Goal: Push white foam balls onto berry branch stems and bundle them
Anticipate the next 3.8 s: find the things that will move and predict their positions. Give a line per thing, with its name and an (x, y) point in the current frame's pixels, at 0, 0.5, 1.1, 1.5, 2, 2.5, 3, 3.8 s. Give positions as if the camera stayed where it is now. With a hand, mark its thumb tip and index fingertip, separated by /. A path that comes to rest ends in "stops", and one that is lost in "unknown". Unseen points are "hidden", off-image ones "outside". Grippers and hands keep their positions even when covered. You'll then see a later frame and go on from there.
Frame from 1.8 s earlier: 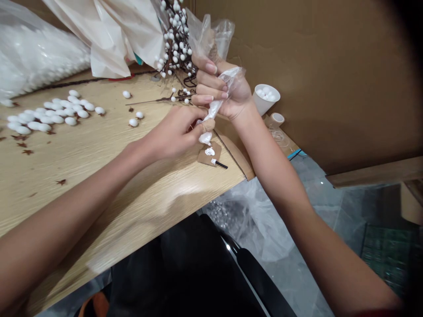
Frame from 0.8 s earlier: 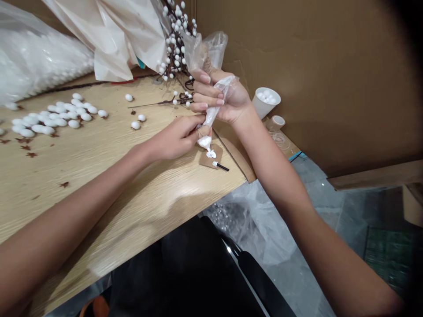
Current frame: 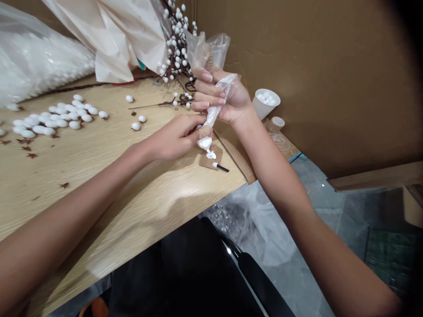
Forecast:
clear plastic bag of white glue: (215, 106) (213, 97) hidden hidden hidden hidden hidden hidden
short black glue applicator stick: (221, 167) (221, 167) (221, 167) (217, 167) (218, 157) (266, 110) (237, 89) (225, 111)
left hand: (215, 132)/(206, 142) (217, 130)/(205, 141) outside/(156, 15) unknown
right hand: (196, 66)/(213, 77) (200, 63)/(196, 65) (209, 62)/(203, 77) (225, 175)/(224, 176) (221, 164)/(224, 166) (277, 127)/(278, 110) unknown

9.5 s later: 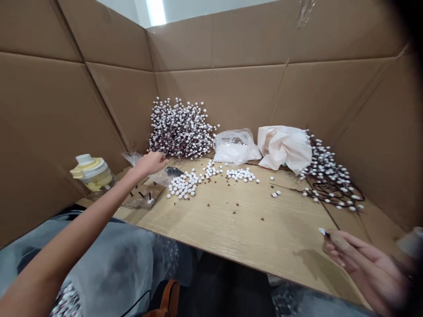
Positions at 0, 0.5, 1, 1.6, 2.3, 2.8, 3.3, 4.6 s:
short black glue applicator stick: hidden (324, 239) (371, 243) (408, 255) (399, 253) (407, 264) (411, 267) (271, 168)
brown branch with a few white berries: hidden hidden hidden hidden hidden (325, 122) (328, 121) (244, 158)
left hand: (167, 162)/(163, 164) (187, 158)/(185, 161) (295, 172)/(286, 173) (327, 136)/(323, 130) unknown

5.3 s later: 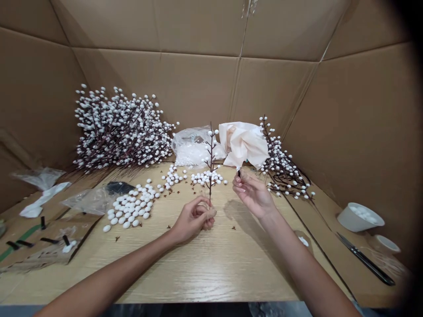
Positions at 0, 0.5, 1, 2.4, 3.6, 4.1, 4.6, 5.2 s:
short black glue applicator stick: (239, 173) (238, 173) (240, 173) (225, 184) (224, 184) (247, 167) (239, 171) (242, 170)
brown branch with a few white berries: (211, 163) (211, 165) (212, 164) (212, 164) (216, 163) (219, 164) (226, 165) (225, 167)
left hand: (216, 210)/(210, 208) (216, 211)/(210, 209) (216, 211)/(210, 209) (218, 214)/(212, 212) (219, 217)/(213, 213) (220, 219)/(215, 217) (221, 221)/(216, 220) (221, 221)/(217, 220)
right hand: (241, 176)/(243, 177) (241, 177)/(242, 175) (242, 177)/(241, 174) (231, 188)/(229, 184) (231, 190)/(230, 186) (253, 169)/(254, 169) (245, 174)/(244, 174) (248, 173)/(248, 173)

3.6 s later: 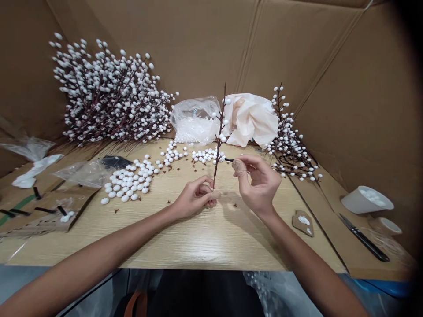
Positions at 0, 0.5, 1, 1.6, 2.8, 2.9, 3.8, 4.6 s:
short black glue applicator stick: (229, 159) (257, 141) (247, 145) (251, 143) (245, 146) (244, 146) (278, 131) (273, 133)
brown branch with a few white berries: (219, 137) (223, 138) (230, 139) (229, 142) (227, 143) (227, 142) (227, 143) (234, 149)
left hand: (219, 194)/(213, 190) (220, 196)/(215, 194) (222, 198)/(216, 197) (221, 198)/(217, 197) (221, 197)/(216, 196) (220, 198)/(216, 196) (219, 197)/(217, 197) (221, 201)/(219, 200)
right hand: (235, 166)/(235, 161) (263, 143)/(264, 143) (254, 148)/(253, 148) (258, 147)/(257, 147) (253, 149)/(252, 150) (254, 149)/(252, 149) (286, 135)/(285, 135) (281, 139)/(281, 136)

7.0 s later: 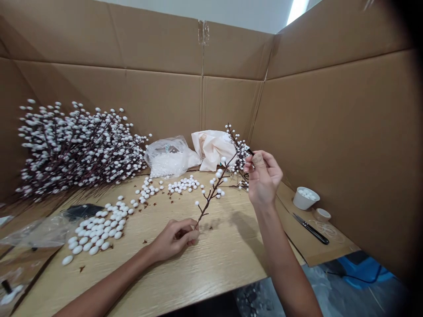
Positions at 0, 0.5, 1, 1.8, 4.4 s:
short black glue applicator stick: (251, 152) (247, 155) (253, 154) (277, 196) hidden
brown branch with a few white berries: (215, 188) (215, 188) (216, 188) (211, 182) (138, 140)
left hand: (198, 233)/(197, 237) (199, 233)/(197, 236) (198, 232)/(197, 236) (198, 230)/(199, 229) (167, 205)/(171, 199)
right hand: (256, 155)/(255, 154) (252, 155)/(249, 156) (257, 154)/(255, 156) (283, 197)/(278, 196) unknown

